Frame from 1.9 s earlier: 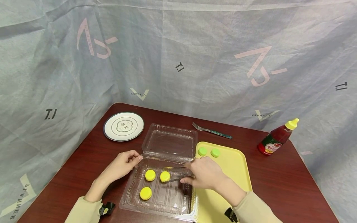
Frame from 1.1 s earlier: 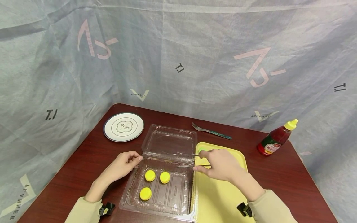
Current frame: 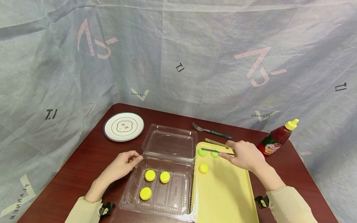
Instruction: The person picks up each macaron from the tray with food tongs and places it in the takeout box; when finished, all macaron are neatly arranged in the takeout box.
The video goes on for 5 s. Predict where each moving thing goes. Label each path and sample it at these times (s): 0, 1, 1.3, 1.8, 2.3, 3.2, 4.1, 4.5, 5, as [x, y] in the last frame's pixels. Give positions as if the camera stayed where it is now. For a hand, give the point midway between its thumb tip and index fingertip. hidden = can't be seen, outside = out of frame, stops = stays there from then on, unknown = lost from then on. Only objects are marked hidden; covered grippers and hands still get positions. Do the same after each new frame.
metal food tongs: [220, 148] [228, 153] [228, 154] [228, 154] [228, 155] [230, 153] [226, 152] [220, 153] [211, 157]
green macaron: [215, 154] [215, 154] [215, 154] [215, 154] [216, 152] [217, 151] [212, 149] [205, 150] [196, 155]
right hand: [224, 151] [232, 154] [233, 156] [232, 157] [232, 158] [234, 157] [229, 155] [225, 157] [217, 163]

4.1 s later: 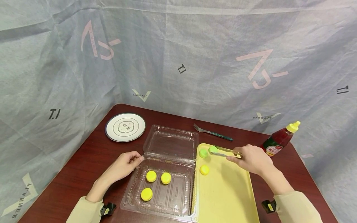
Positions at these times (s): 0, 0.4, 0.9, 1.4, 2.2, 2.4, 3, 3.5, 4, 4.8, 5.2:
metal food tongs: [228, 153] [221, 154] [212, 158] [203, 164] [189, 179] [186, 182] [179, 190] [176, 193] [176, 193] [180, 192] [184, 185]
green macaron: [213, 150] [206, 151] [197, 156] [188, 163] [175, 179] [172, 183] [165, 193] [163, 196] stops
right hand: [231, 156] [226, 158] [218, 164] [210, 169] [199, 184] [194, 186] [189, 193] [188, 196] [187, 196] [188, 195] [192, 188]

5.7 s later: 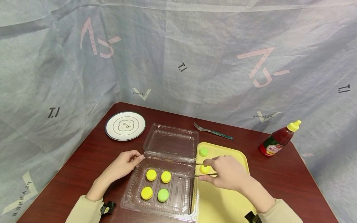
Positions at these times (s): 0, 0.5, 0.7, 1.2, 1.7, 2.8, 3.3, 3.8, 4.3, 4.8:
metal food tongs: [197, 170] [213, 159] [218, 158] [221, 164] [220, 167] [220, 168] [223, 165] [222, 162] [214, 163] [205, 169]
yellow macaron: [205, 168] [205, 168] [205, 168] [205, 168] [205, 168] [205, 167] [208, 164] [206, 161] [198, 163] [190, 170]
right hand: [205, 175] [219, 163] [223, 162] [226, 169] [226, 172] [227, 174] [231, 171] [231, 168] [222, 168] [215, 175]

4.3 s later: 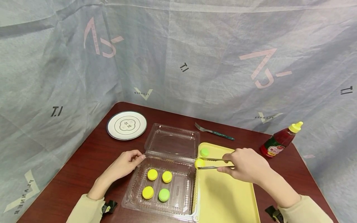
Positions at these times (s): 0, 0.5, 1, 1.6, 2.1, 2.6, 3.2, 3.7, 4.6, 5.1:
metal food tongs: [215, 164] [207, 169] [198, 173] [195, 176] [195, 177] [194, 176] [194, 176] [194, 176] [197, 171] [208, 158]
yellow macaron: [200, 164] [191, 170] [184, 175] [182, 179] stops
right hand: [223, 168] [217, 175] [209, 178] [205, 181] [205, 181] [205, 181] [204, 180] [204, 180] [207, 176] [214, 163]

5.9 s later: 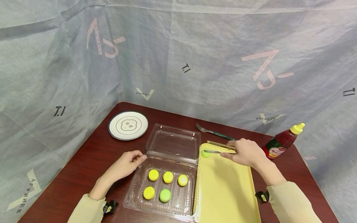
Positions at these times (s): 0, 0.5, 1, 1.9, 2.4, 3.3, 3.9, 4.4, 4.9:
metal food tongs: [221, 149] [220, 152] [219, 153] [218, 153] [219, 153] [225, 149] [215, 157] [205, 168] [199, 180]
green macaron: [205, 153] [205, 153] [205, 153] [207, 152] [207, 152] [210, 148] [199, 156] [189, 169] [184, 182]
right hand: [226, 151] [226, 155] [224, 156] [224, 157] [226, 158] [230, 153] [222, 162] [216, 175] [211, 186]

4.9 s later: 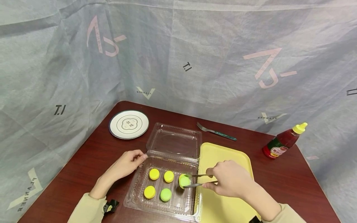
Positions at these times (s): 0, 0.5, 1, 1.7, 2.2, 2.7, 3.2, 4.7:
metal food tongs: [200, 180] [197, 189] [195, 192] [194, 193] [194, 193] [197, 190] [205, 181] [257, 157]
green macaron: [185, 182] [182, 192] [181, 196] stops
right hand: [212, 186] [209, 194] [207, 198] [205, 199] [205, 199] [206, 195] [211, 185] [261, 162]

